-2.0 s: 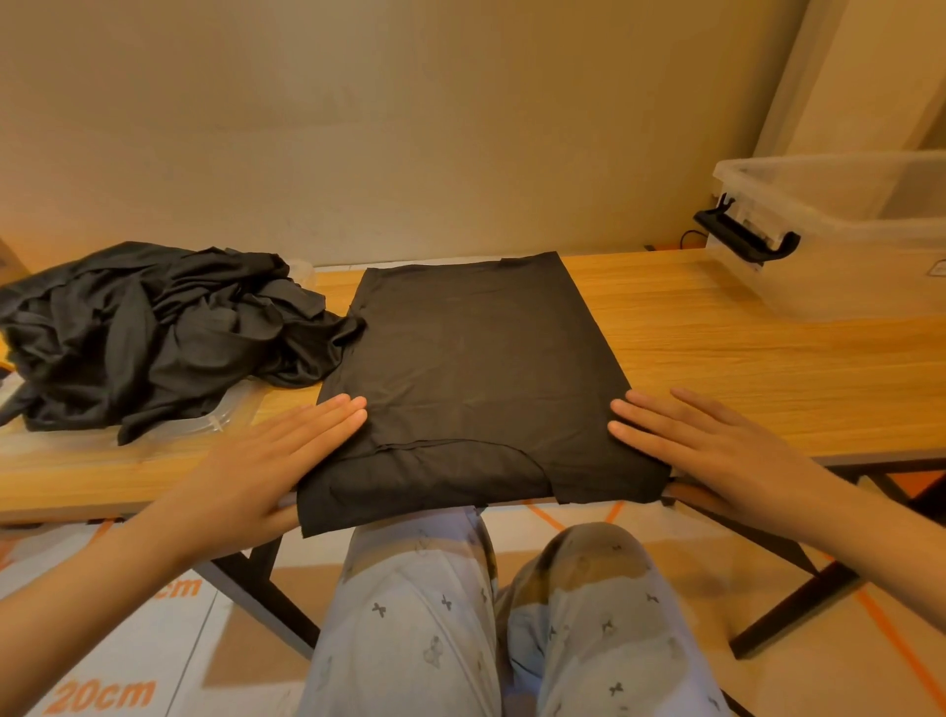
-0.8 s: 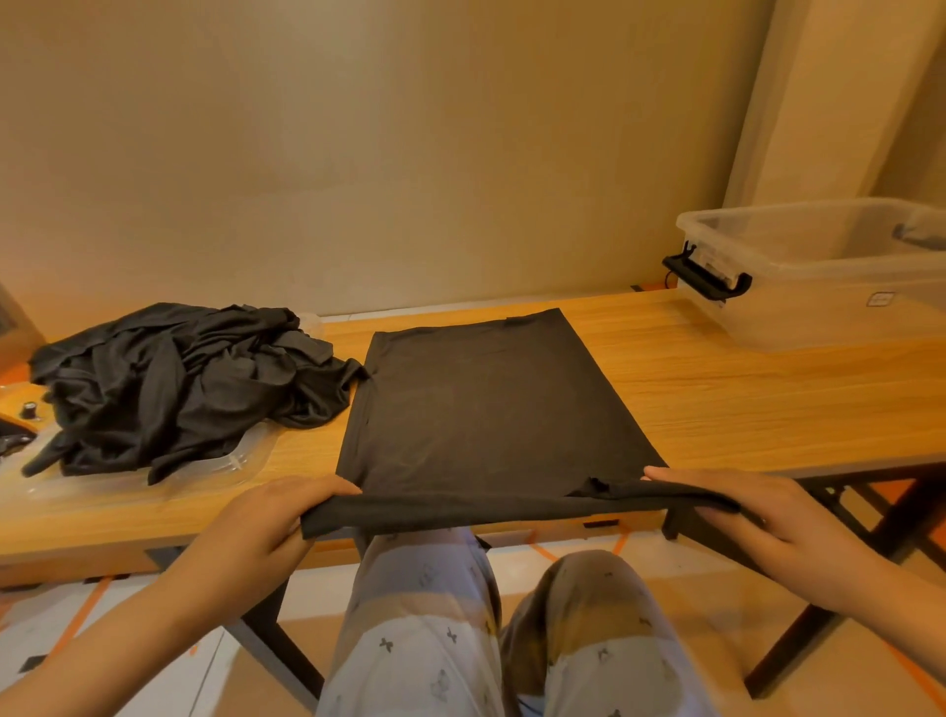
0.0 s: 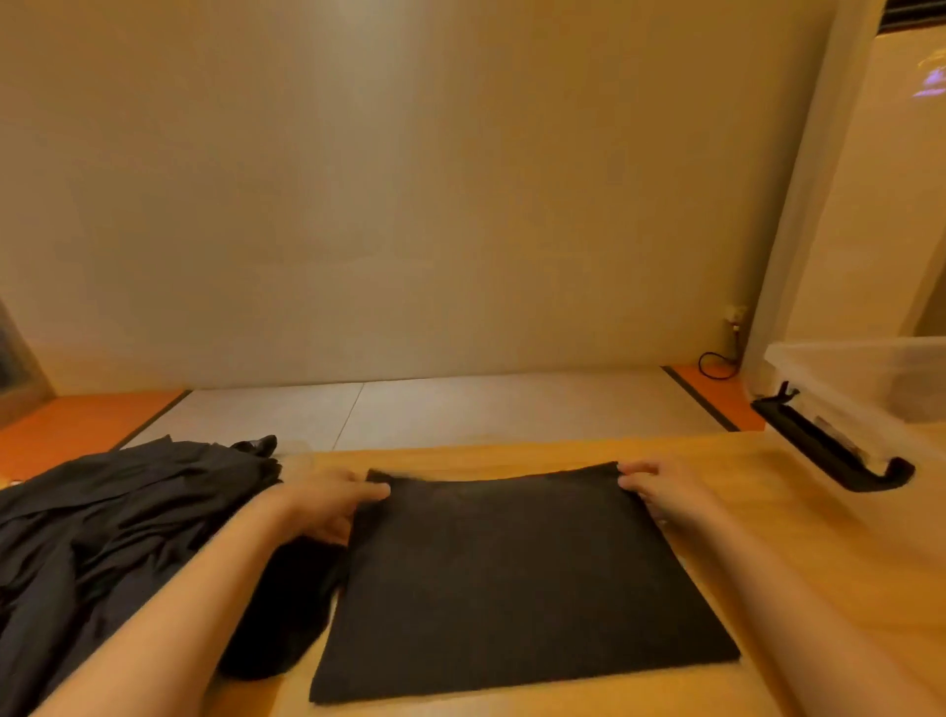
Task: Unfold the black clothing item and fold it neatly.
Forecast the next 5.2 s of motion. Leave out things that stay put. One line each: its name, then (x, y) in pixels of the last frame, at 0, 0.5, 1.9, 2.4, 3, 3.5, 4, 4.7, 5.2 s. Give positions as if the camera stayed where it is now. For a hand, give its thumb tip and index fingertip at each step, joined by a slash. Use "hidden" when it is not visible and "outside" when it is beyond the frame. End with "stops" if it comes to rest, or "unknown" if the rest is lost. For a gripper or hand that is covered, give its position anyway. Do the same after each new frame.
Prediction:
black garment: (510, 579) (514, 573) (549, 609) (567, 658) (573, 695) outside outside (548, 594) (546, 578)
left hand: (390, 481)/(383, 502) (379, 479)/(376, 489) (580, 669)/(520, 555) outside/(544, 645) outside outside outside (450, 511)/(462, 511) (440, 496)/(455, 490)
right hand: (617, 471)/(609, 469) (626, 458)/(617, 435) (563, 603)/(539, 541) (586, 691)/(555, 596) outside outside outside (605, 507)/(601, 507) (606, 479)/(596, 476)

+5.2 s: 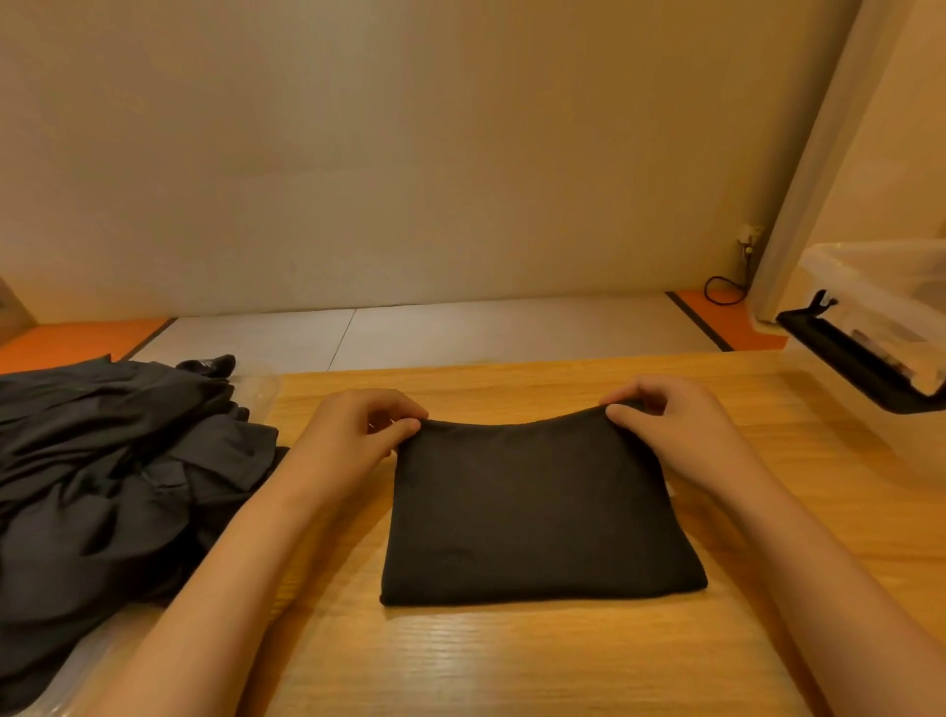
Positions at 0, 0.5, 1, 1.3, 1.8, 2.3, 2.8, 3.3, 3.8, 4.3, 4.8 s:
black garment: (532, 510) (535, 512) (532, 509) (533, 511) (521, 508) (521, 508) (514, 502) (531, 498) (538, 521) (504, 587) (521, 672)
left hand: (414, 421)/(432, 414) (421, 433)/(428, 422) (411, 428)/(416, 416) (427, 414)/(417, 374) (500, 476)/(487, 416) (470, 461)/(449, 406) (445, 444)/(410, 391) (504, 521)/(486, 450) (442, 554)/(432, 453) (534, 637)/(483, 528) outside/(533, 680)
right hand: (606, 401)/(595, 398) (615, 417)/(602, 413) (629, 412)/(617, 412) (631, 388)/(619, 379) (508, 474)/(499, 420) (571, 438)/(575, 398) (580, 431)/(586, 387) (515, 517)/(512, 456) (601, 562)/(604, 489) (530, 603)/(503, 524) outside/(519, 626)

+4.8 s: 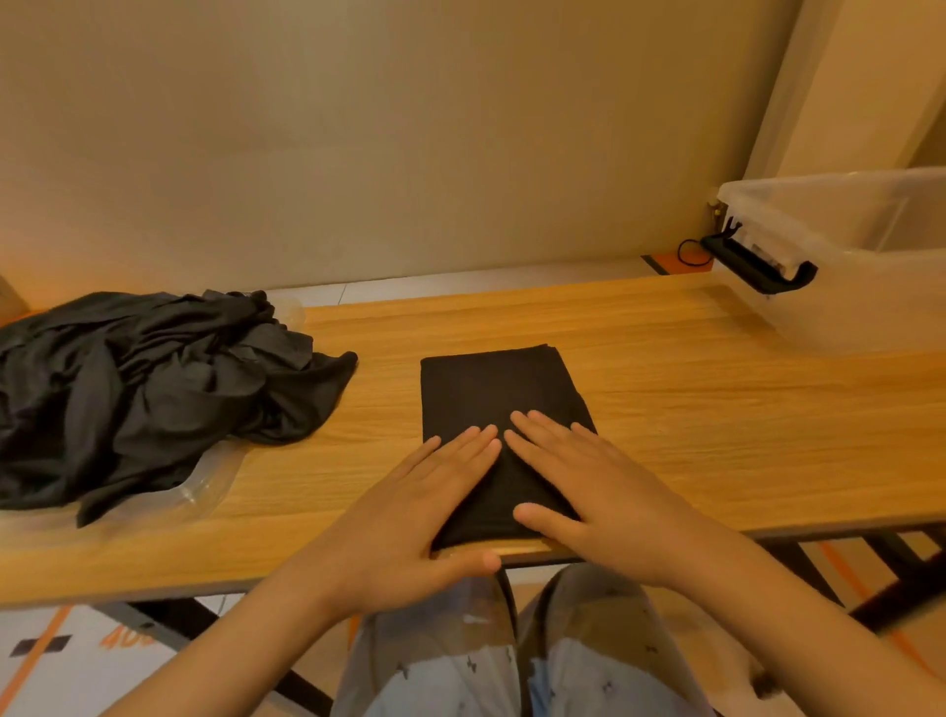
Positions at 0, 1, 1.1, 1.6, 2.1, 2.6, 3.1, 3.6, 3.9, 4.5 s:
black garment: (500, 436) (514, 432) (512, 428) (514, 438) (508, 438) (491, 424) (488, 433) (500, 436) (526, 444) (563, 437)
left hand: (508, 557)/(506, 434) (458, 402)/(463, 404) (457, 393)/(452, 399) (429, 388)/(435, 396) (418, 385)/(426, 387) (463, 365)/(474, 345) (465, 412)/(460, 365) (451, 416)/(446, 377) (480, 474)/(485, 431) (508, 448)/(548, 402)
right hand: (502, 516)/(498, 418) (556, 390)/(554, 397) (547, 387)/(559, 397) (557, 376)/(554, 379) (555, 377)/(551, 379) (526, 358)/(507, 350) (503, 401)/(498, 365) (552, 385)/(558, 331) (528, 480)/(521, 413) (505, 520)/(520, 503)

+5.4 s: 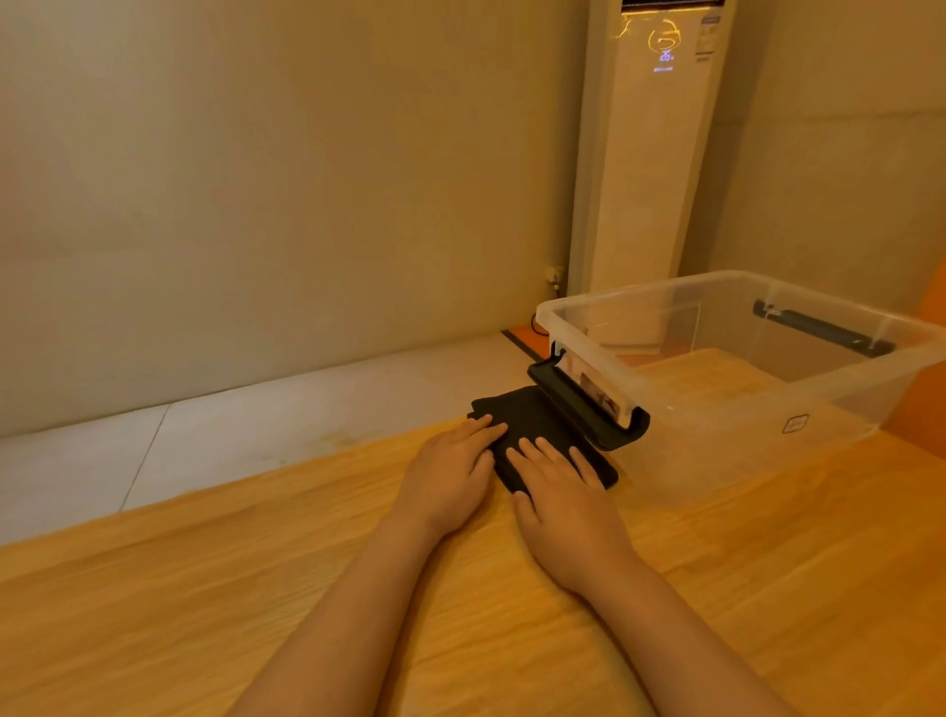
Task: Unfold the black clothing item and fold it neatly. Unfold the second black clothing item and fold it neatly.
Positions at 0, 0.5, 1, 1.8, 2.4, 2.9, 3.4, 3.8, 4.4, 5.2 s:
left hand: (490, 442)/(505, 413) (500, 453)/(501, 417) (558, 466)/(535, 390) (654, 422)/(641, 355) (136, 594)/(118, 472) outside unknown
right hand: (519, 478)/(507, 431) (515, 485)/(506, 439) (565, 474)/(575, 406) (679, 408)/(687, 371) (174, 546)/(190, 455) outside outside unknown

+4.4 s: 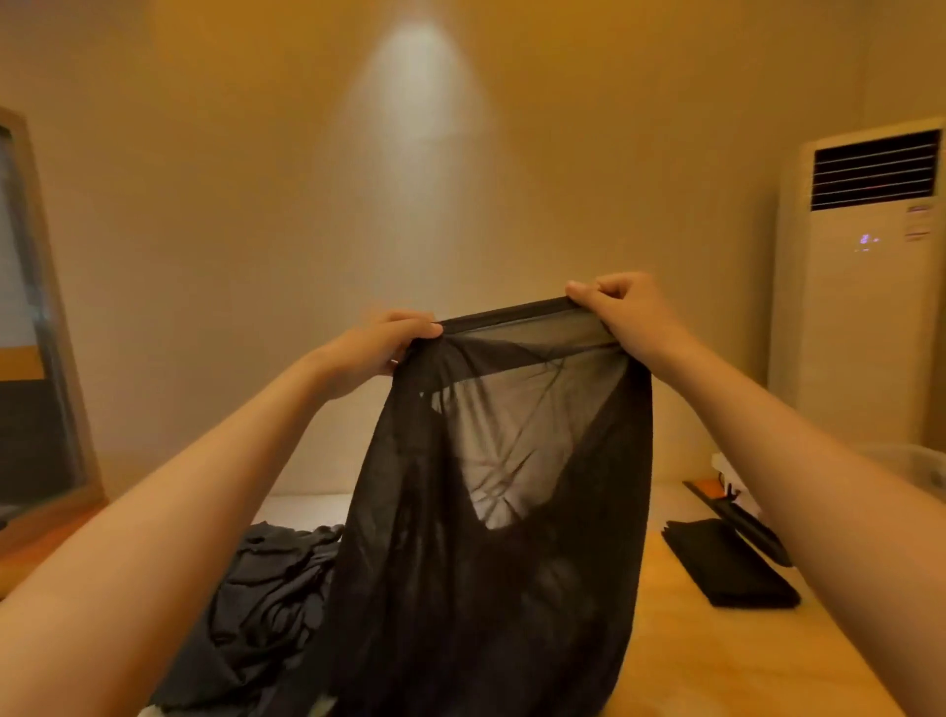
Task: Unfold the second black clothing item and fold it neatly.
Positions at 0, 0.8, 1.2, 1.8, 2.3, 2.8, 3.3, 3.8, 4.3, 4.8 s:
black sleeveless shirt: (495, 525) (489, 554) (461, 550) (456, 651) (429, 691) (440, 674) (447, 661) (455, 651) (461, 614) (527, 560)
left hand: (440, 332)/(434, 351) (363, 374)/(373, 393) (323, 357)/(333, 371) (366, 534)/(338, 550) (328, 654)/(320, 644) (304, 577)/(311, 550) (291, 544)/(300, 543) (293, 514)/(299, 514) (307, 474)/(314, 474) (376, 401)/(382, 407)
right hand: (563, 283)/(602, 318) (585, 427)/(619, 448) (588, 494)/(593, 506) (606, 551)/(627, 581) (554, 626)/(568, 606) (607, 537)/(623, 538) (677, 558)/(682, 563) (650, 524)/(638, 515) (643, 458)/(641, 471) (675, 384)/(664, 388)

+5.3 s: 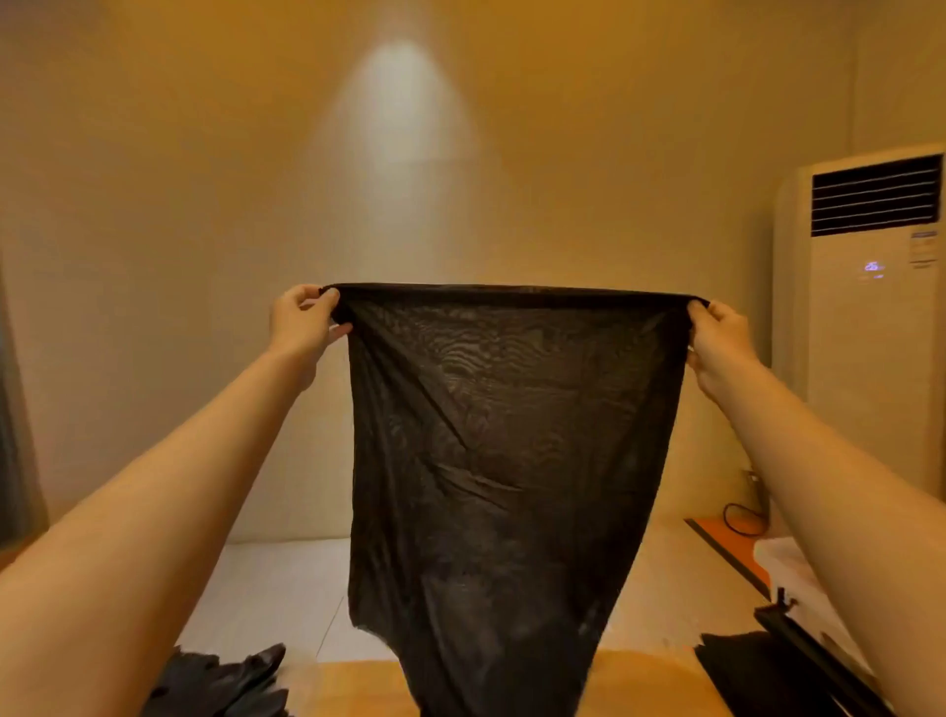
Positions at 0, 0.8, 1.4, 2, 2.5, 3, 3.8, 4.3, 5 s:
black sleeveless shirt: (503, 495) outside outside outside outside outside outside outside outside
left hand: (331, 293)/(337, 298) (200, 666)/(224, 649) outside outside outside outside (374, 588)/(374, 600) (417, 641)/(407, 613) outside
right hand: (686, 304)/(679, 312) (758, 606)/(732, 604) outside outside outside outside (670, 580)/(671, 582) (624, 626)/(627, 590) outside

